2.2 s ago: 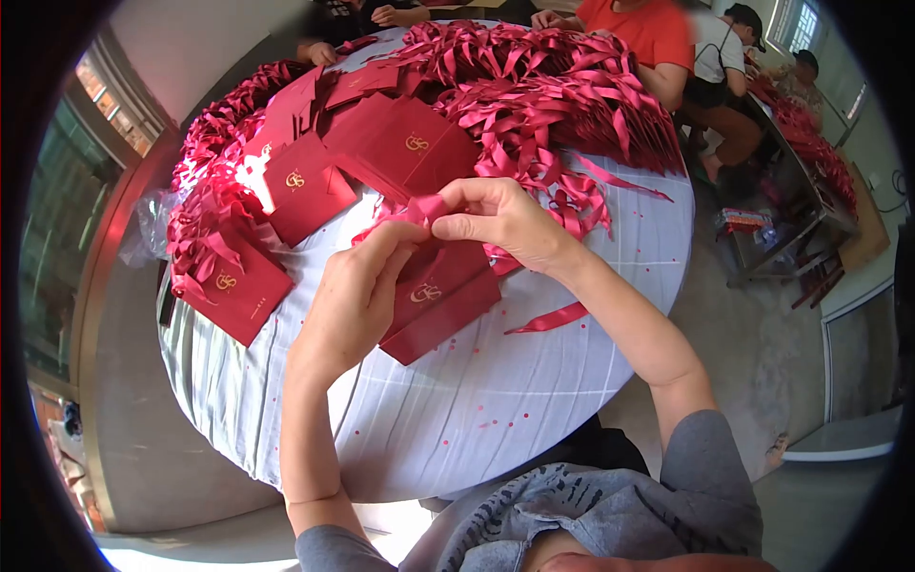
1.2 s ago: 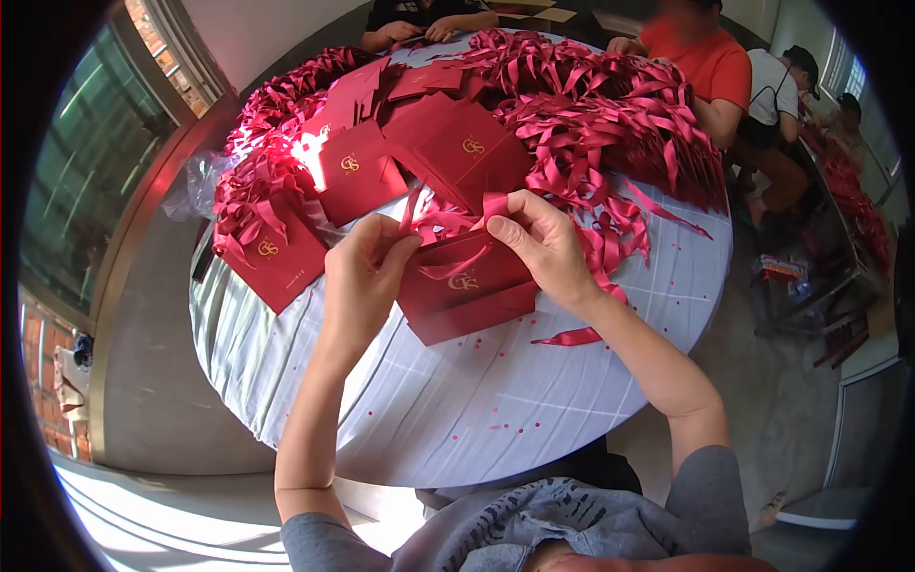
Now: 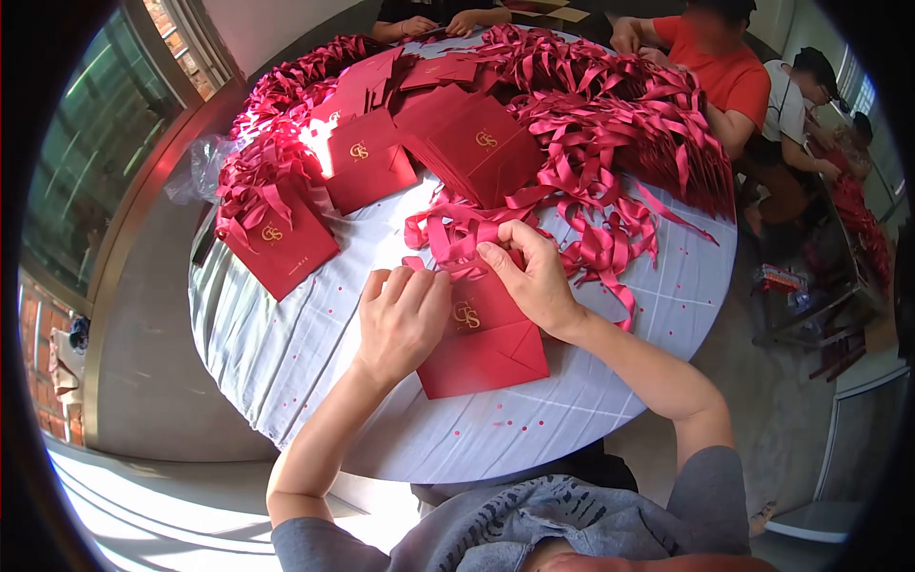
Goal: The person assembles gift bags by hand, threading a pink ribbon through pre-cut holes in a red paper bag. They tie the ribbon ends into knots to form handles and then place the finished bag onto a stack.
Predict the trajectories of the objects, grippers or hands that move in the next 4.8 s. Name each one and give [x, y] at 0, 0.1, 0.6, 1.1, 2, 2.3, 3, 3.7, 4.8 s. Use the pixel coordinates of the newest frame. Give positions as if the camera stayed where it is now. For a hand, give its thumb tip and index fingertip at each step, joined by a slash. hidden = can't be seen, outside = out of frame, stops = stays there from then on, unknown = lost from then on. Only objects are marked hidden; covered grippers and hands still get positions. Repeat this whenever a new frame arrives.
red paper gift bag: [476, 335] [476, 334] [467, 354] [462, 343] [473, 360] [477, 369] [475, 392] [472, 397] [498, 409]
pink satin ribbon: [463, 273] [465, 273] [441, 303] [452, 296] [456, 316] [449, 322] [455, 355] [447, 361] [481, 371]
left hand: [442, 291]/[444, 278] [442, 287]/[446, 276] [419, 295]/[420, 308] [431, 318]/[421, 285] [410, 303]/[411, 309] [425, 336]/[422, 318] [435, 353]/[434, 298] [428, 351]/[415, 287] [447, 375]/[416, 297]
right hand: [482, 246]/[489, 250] [482, 245]/[489, 249] [468, 271]/[481, 272] [474, 262]/[487, 267] [507, 236]/[510, 211] [476, 319]/[473, 305] [485, 353]/[495, 343] [461, 366]/[466, 360] [421, 322]/[414, 332]

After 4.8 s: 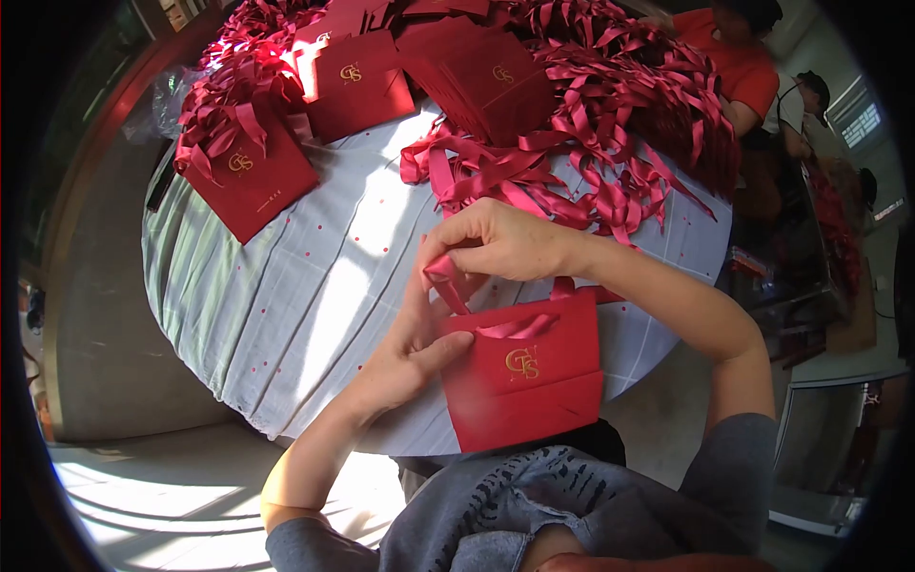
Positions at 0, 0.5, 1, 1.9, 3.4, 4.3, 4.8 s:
red paper gift bag: [523, 373] [543, 371] [529, 356] [507, 392] [531, 384] [526, 401] [537, 357]
pink satin ribbon: [508, 329] [517, 329] [487, 309] [478, 338] [486, 333] [426, 389] [521, 297]
left hand: [464, 333]/[424, 238] [491, 352]/[500, 304] [467, 312]/[473, 284] [443, 313]/[417, 318] [453, 324]/[459, 320] [412, 418]/[404, 430] [496, 313]/[491, 288]
right hand: [437, 269]/[426, 281] [427, 291]/[424, 284] [505, 306]/[508, 289] [491, 341]/[487, 320] [506, 339]/[500, 318] [512, 360]/[515, 340] [525, 277]/[523, 270]

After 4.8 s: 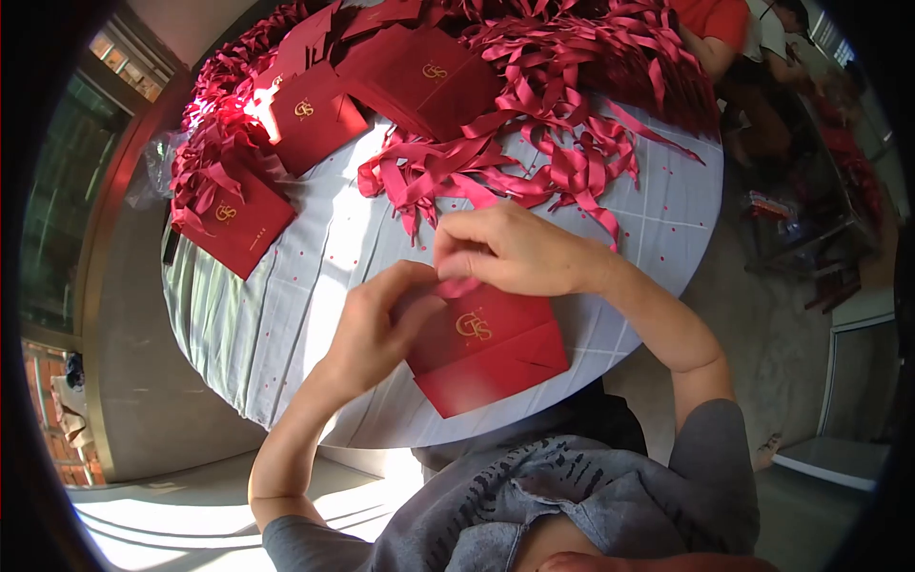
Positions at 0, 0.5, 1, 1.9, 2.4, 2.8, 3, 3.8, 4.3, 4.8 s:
red paper gift bag: [483, 343] [463, 307] [471, 311] [475, 314] [473, 314] [471, 320] [469, 317] [467, 319] [465, 316] [475, 315]
pink satin ribbon: [457, 286] [425, 257] [432, 243] [429, 251] [429, 253] [421, 269] [424, 265] [429, 261] stops
left hand: [438, 305]/[432, 282] [407, 262]/[409, 267] [417, 269]/[419, 251] [408, 271]/[408, 256] [431, 264]/[425, 248] [422, 270]/[417, 244] [410, 279]/[411, 250] [413, 286]/[416, 274] [381, 266]/[406, 266] [362, 309]/[399, 273]
right hand: [450, 266]/[452, 260] [445, 253]/[463, 247] [437, 232]/[445, 234] [440, 236]/[440, 232] [437, 234]/[449, 240] [437, 242]/[449, 246] [439, 241]/[437, 239] [446, 227]/[460, 242] [451, 217]/[474, 236] [455, 213]/[463, 236]

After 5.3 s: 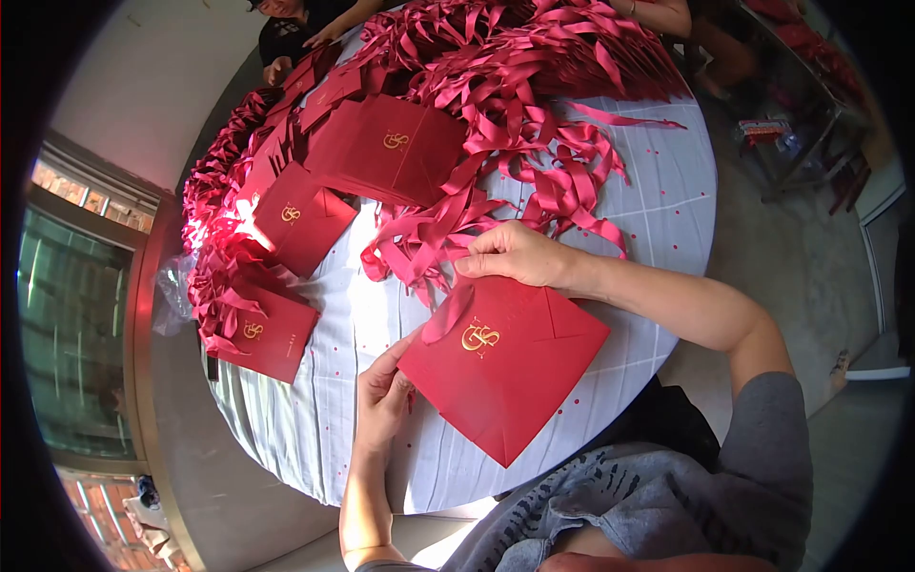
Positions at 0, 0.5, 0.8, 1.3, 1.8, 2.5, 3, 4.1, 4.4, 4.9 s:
red paper gift bag: [502, 360] [502, 371] [498, 372] [458, 335] [454, 354] [481, 364] [496, 354] [545, 392] [539, 382] [506, 372]
pink satin ribbon: [448, 315] [443, 327] [440, 326] [403, 307] [374, 312] [424, 312] [505, 267] [556, 375] [535, 361] [504, 340]
left hand: [416, 371]/[419, 337] [407, 373]/[414, 346] [405, 371]/[410, 354] [315, 372]/[360, 358] [392, 368]/[407, 343] [402, 374]/[391, 347] [423, 379]/[424, 364] [460, 459]/[474, 435] [451, 450]/[466, 430] [436, 419]/[450, 405]
right hand: [458, 269]/[461, 285] [453, 281]/[457, 296] [451, 279]/[458, 292] [425, 270]/[439, 265] [432, 465]/[373, 467] [449, 310]/[437, 302] [476, 242]/[456, 239] [438, 457]/[424, 450] [430, 462]/[415, 463] [390, 332]/[384, 342]

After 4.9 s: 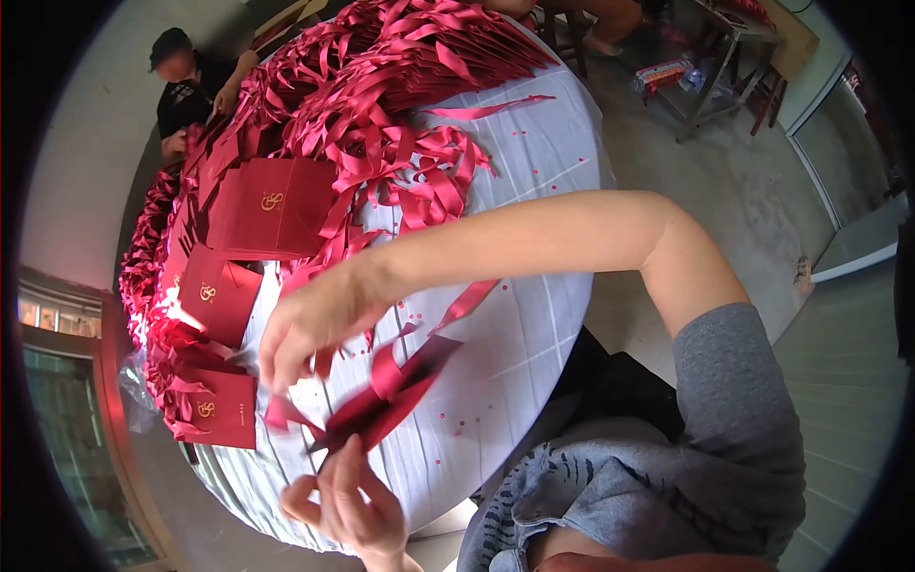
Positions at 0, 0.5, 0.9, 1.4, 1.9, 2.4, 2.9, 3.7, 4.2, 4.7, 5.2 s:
red paper gift bag: [393, 400] [327, 369] [320, 365] [337, 389] [331, 388] [281, 359] [313, 400] [339, 387] [342, 374] stops
pink satin ribbon: [383, 372] [268, 330] hidden hidden hidden hidden hidden [277, 412] [272, 419] stops
pink satin ribbon: [472, 297] [478, 244] [301, 386] [295, 392] [296, 396] [294, 422] [311, 421] [344, 417] [347, 361] [371, 382] [364, 386]
left hand: [344, 455]/[347, 442] [280, 419]/[270, 406] [279, 402]/[265, 385] [284, 388]/[285, 369] [286, 390]/[277, 372] [285, 409]/[274, 393] [297, 408]/[278, 393] [320, 412]/[303, 404] [325, 403]/[300, 395] [319, 402]/[306, 384] [319, 396]/[300, 382]
right hand: [279, 391]/[282, 399] [450, 338]/[442, 322] [329, 359]/[325, 350] [303, 374]/[303, 369] [303, 372]/[304, 370] [309, 389]/[306, 385] [298, 387]/[282, 373] [306, 380]/[312, 373] [268, 396]/[274, 383] [229, 411]/[235, 408] [219, 412]/[221, 412]

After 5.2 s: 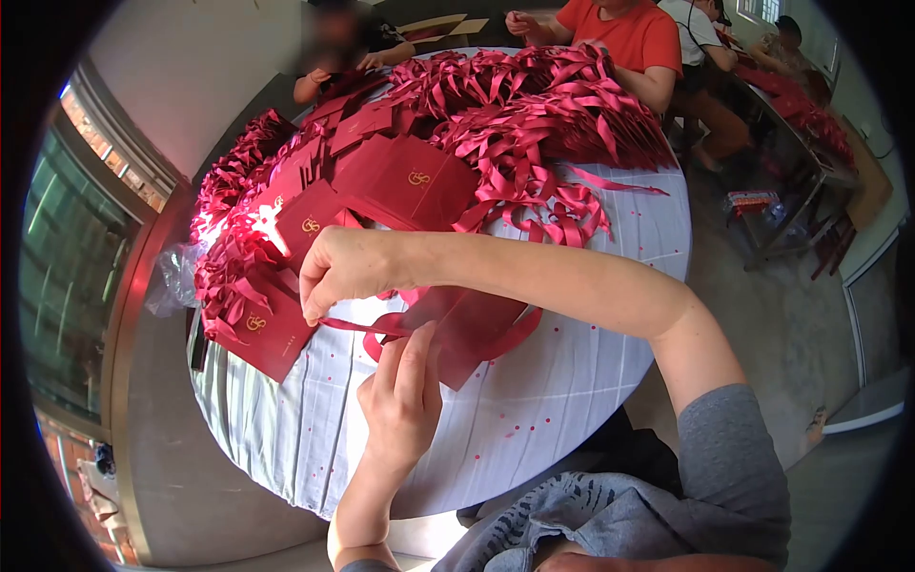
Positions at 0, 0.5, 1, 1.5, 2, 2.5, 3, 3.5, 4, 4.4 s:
red paper gift bag: [463, 329] [425, 319] [442, 332] [445, 336] [445, 322] [450, 322] [452, 324] [454, 325] [456, 320] [471, 315]
pink satin ribbon: [373, 347] hidden hidden hidden hidden hidden [354, 331] [357, 335] [358, 329] [366, 327]
pink satin ribbon: [512, 337] [339, 321] [447, 296] [445, 253] [480, 313] [487, 328] [496, 319] [490, 324] [494, 318] [503, 316]
left hand: [430, 345]/[430, 323] [386, 325]/[380, 312] [386, 327]/[382, 319] [404, 294]/[401, 290] [415, 277]/[418, 266] [426, 285]/[429, 264] [433, 293]/[444, 269] [437, 296]/[448, 267] [441, 294]/[452, 265] [454, 298]/[447, 270]
right hand: [315, 318]/[315, 320] [417, 334]/[427, 312] [481, 280]/[477, 274] [470, 215]/[468, 214] [447, 283]/[452, 296] [449, 294]/[488, 298] [460, 293]/[490, 303] [462, 289]/[478, 303] [466, 267]/[477, 245] [477, 266]/[487, 255]

